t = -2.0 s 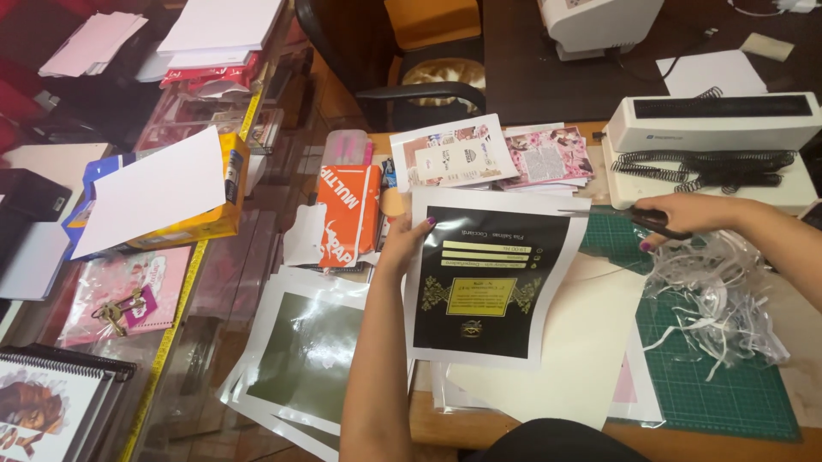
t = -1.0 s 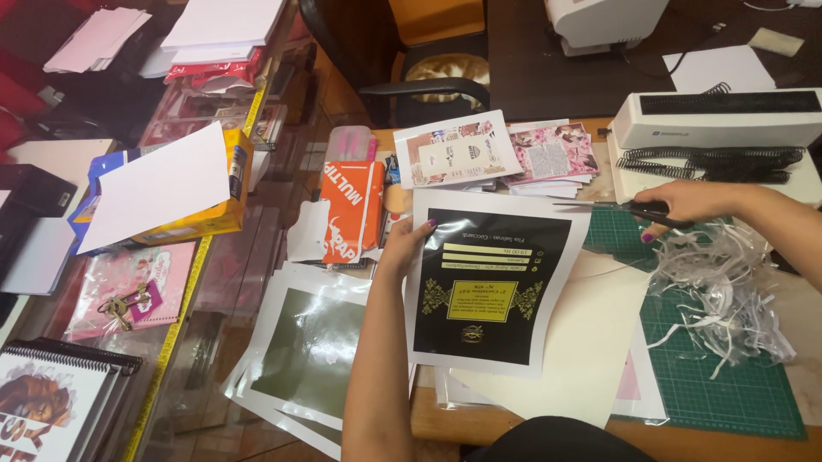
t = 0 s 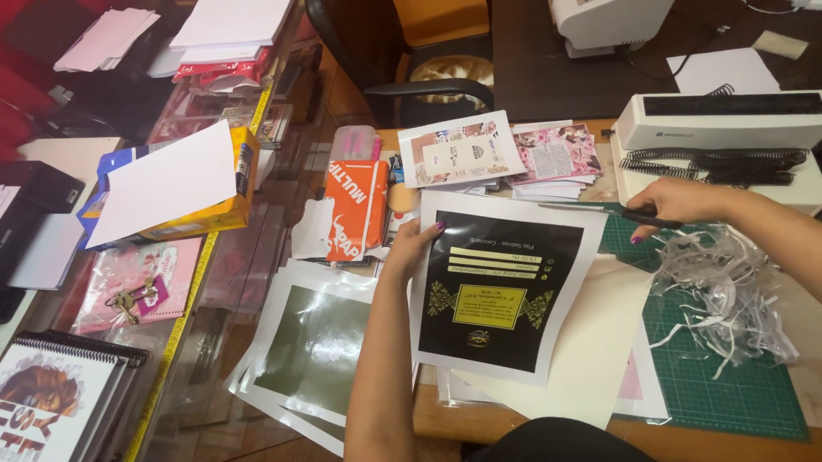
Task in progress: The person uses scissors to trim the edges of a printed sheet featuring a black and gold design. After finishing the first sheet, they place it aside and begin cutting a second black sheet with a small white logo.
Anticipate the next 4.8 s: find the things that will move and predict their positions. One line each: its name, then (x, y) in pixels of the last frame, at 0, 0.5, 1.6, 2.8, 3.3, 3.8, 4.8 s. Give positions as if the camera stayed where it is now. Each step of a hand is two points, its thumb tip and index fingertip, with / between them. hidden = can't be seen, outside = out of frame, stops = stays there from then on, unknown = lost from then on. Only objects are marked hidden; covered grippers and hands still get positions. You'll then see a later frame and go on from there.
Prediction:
black-handled scissors: (616, 212) (614, 214) (597, 219) (578, 217) (575, 220) (578, 221) (583, 189)
black and gold printed sheet: (496, 289) (498, 291) (510, 295) (525, 299) (535, 302) (547, 309) (559, 294)
left hand: (443, 226)/(446, 219) (439, 230)/(442, 228) (450, 227)/(454, 220) (477, 227)/(480, 226) (494, 232)/(496, 230) (517, 240)/(513, 235) (506, 258)/(501, 251)
right hand: (632, 245)/(658, 223) (629, 245)/(652, 230) (606, 246)/(593, 230) (584, 245)/(586, 241) (583, 243)/(582, 239) (587, 248)/(585, 236) (581, 225)/(585, 214)

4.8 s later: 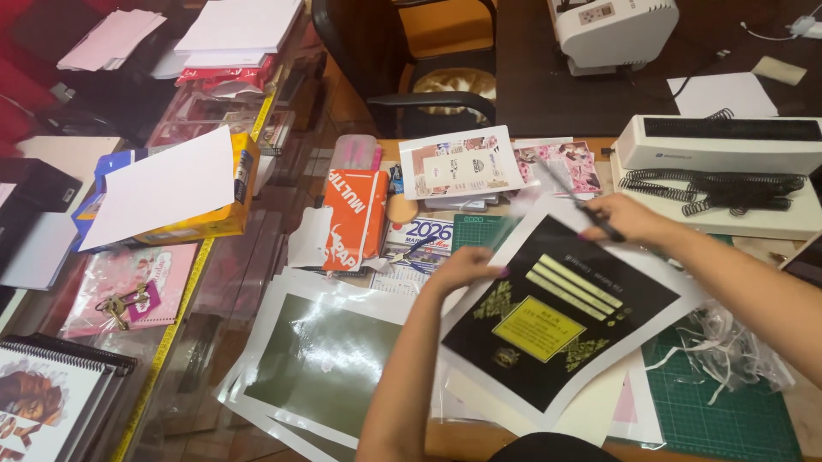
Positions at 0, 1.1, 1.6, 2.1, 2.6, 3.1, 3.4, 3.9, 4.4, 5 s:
black-handled scissors: (582, 208) (663, 199) (645, 226) (628, 223) (635, 214) (620, 207) (623, 188) (622, 189) stops
black and gold printed sheet: (555, 312) (552, 267) (529, 265) (510, 266) (506, 259) (487, 254) (491, 239) (498, 249) (499, 258) (502, 256)
left hand: (503, 273)/(499, 266) (460, 264)/(460, 257) (450, 245)/(447, 236) (439, 245)/(436, 233) (432, 243)/(430, 234) (415, 238)/(413, 228) (414, 226)/(409, 216) (420, 239)/(414, 231) (423, 247)/(419, 239) (425, 245)/(423, 235)
right hand: (579, 243)/(583, 232) (641, 233)/(646, 218) (626, 247)/(633, 239) (612, 254)/(618, 246) (614, 239)/(622, 231) (595, 230)/(602, 224) (597, 212)/(605, 206) (600, 212)/(608, 204) (600, 219)/(607, 212) (601, 220)/(607, 213)

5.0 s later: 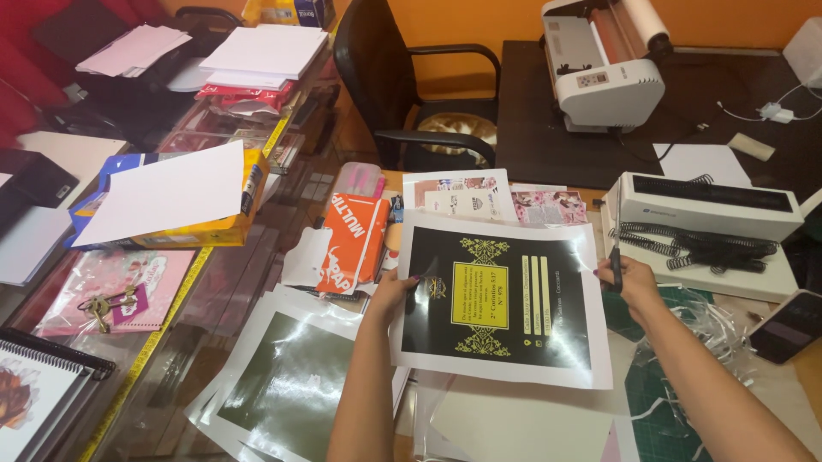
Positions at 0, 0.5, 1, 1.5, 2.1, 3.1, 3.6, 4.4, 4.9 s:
black-handled scissors: (615, 249) (621, 250) (626, 259) (629, 260) (626, 262) (647, 268) (674, 246) (629, 233) (639, 227)
black and gold printed sheet: (496, 298) (502, 299) (500, 300) (503, 287) (500, 289) (483, 265) (473, 262) (495, 282) (503, 292)
left hand: (422, 279)/(419, 270) (427, 278)/(425, 269) (430, 280)/(427, 270) (436, 265)/(430, 260) (437, 258)/(431, 252) (402, 234)/(403, 232) (401, 233)/(402, 227) (420, 256)/(414, 250) (422, 278)/(417, 258)
right hand: (593, 271)/(599, 265) (598, 271)/(605, 264) (602, 280)/(608, 275) (602, 287)/(610, 278) (610, 288)/(611, 279) (637, 288)/(627, 275) (671, 270)/(658, 259) (594, 248)/(612, 252) (607, 257)/(613, 250)

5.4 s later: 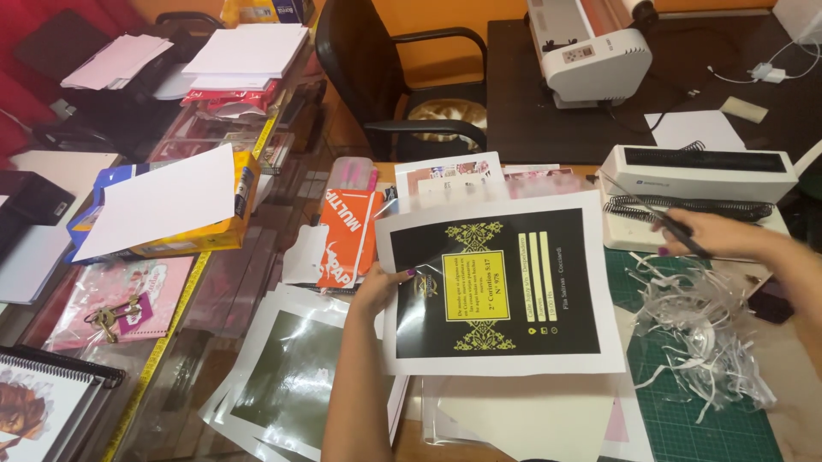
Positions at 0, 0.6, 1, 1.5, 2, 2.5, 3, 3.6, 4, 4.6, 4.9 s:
black-handled scissors: (663, 219) (664, 228) (664, 231) (638, 237) (620, 240) (606, 240) (597, 239) (588, 238) (580, 234) (588, 233) (588, 234)
black and gold printed sheet: (492, 285) (490, 305) (490, 314) (490, 321) (496, 324) (506, 325) (523, 324) (532, 332) (539, 327) stops
left hand: (414, 273)/(410, 253) (415, 283)/(415, 259) (413, 286)/(414, 264) (415, 289)/(416, 265) (421, 291)/(422, 267) (428, 292)/(430, 269) (442, 289)/(445, 267) (453, 294)/(456, 268) (459, 287)/(462, 263) (462, 280)/(467, 257) (464, 280)/(471, 261)
right hand: (656, 252)/(650, 233) (669, 258)/(682, 242) (673, 262)/(697, 242) (653, 270)/(670, 252) (638, 271)/(643, 261) (628, 259)/(635, 258) (619, 262)/(631, 258) (607, 258)/(613, 260) (599, 253)/(589, 250) (598, 252)/(615, 251) (610, 249)/(618, 252)

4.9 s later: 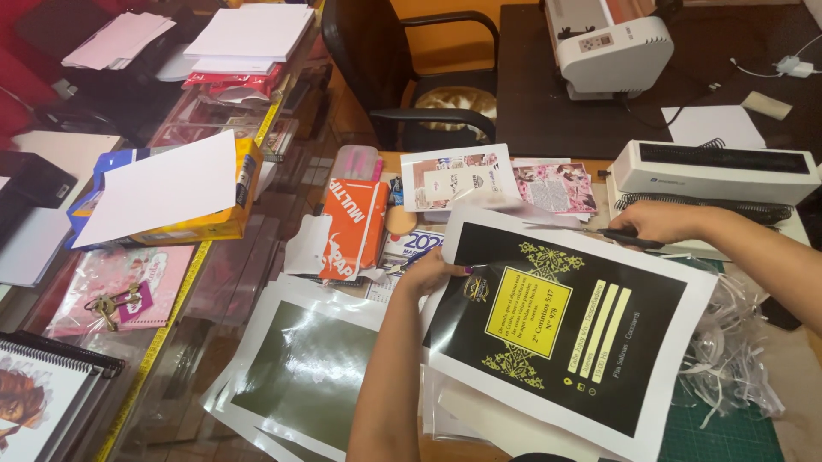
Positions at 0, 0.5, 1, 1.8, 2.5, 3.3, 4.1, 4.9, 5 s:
black-handled scissors: (598, 232) (596, 231) (586, 227) (562, 226) (553, 233) (653, 214) (511, 236) (415, 304) (420, 305)
black and gold printed sheet: (550, 325) (555, 323) (570, 330) (584, 336) (584, 349) (536, 299) (425, 314) (313, 376) (313, 376)
left hand: (468, 276)/(477, 255) (471, 279)/(479, 253) (483, 281)/(491, 256) (503, 285)/(506, 264) (509, 296)/(513, 272) (455, 288)/(449, 262) (359, 341)/(350, 331) (373, 402)/(397, 377) (374, 399)/(395, 382)
right hand: (621, 248)/(629, 252) (615, 253)/(626, 253) (598, 251)/(597, 250) (579, 253)/(577, 242) (566, 259)/(568, 248) (643, 233)/(637, 238) (503, 264)/(507, 254) (409, 338)/(409, 324) (414, 337)/(415, 323)

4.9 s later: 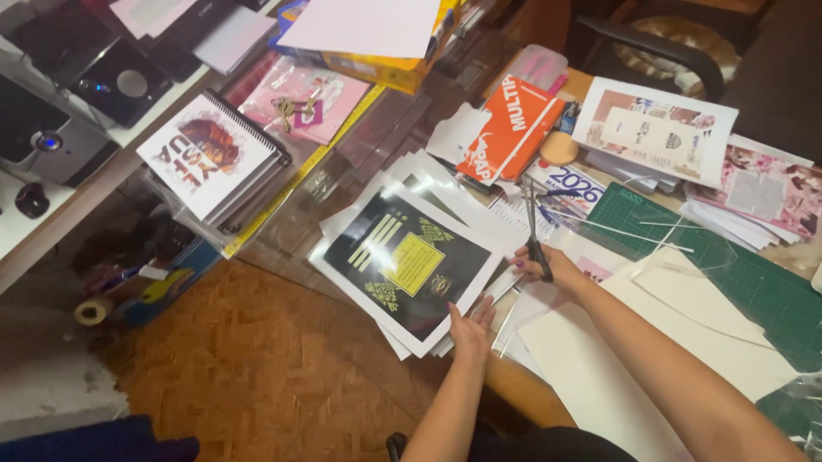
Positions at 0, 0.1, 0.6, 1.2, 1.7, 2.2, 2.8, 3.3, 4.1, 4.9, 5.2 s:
black-handled scissors: (533, 237) (538, 241) (609, 264) (665, 266) (672, 277) (780, 228) (786, 218) (804, 250) outside outside outside
black sheet with small white logo and cream back: (649, 353) (649, 353) (649, 353) (731, 293) (760, 312) outside outside outside outside (786, 218) (787, 219)
left hand: (446, 304)/(475, 295) (448, 303)/(470, 299) (563, 301)/(562, 291) (594, 278)/(598, 251) (591, 268)/(590, 261) (596, 241)/(603, 238) (754, 236)/(790, 222) (709, 311)/(744, 294) (636, 194)/(631, 193) (592, 186)/(581, 193) (596, 188)/(576, 194)
right hand: (513, 265)/(516, 254) (519, 267)/(521, 256) (588, 279)/(598, 262) (646, 291)/(675, 274) (681, 301)/(689, 295) (785, 260)/(789, 258) (765, 203)/(733, 216) (745, 252)/(762, 254) (809, 284)/outside outside outside

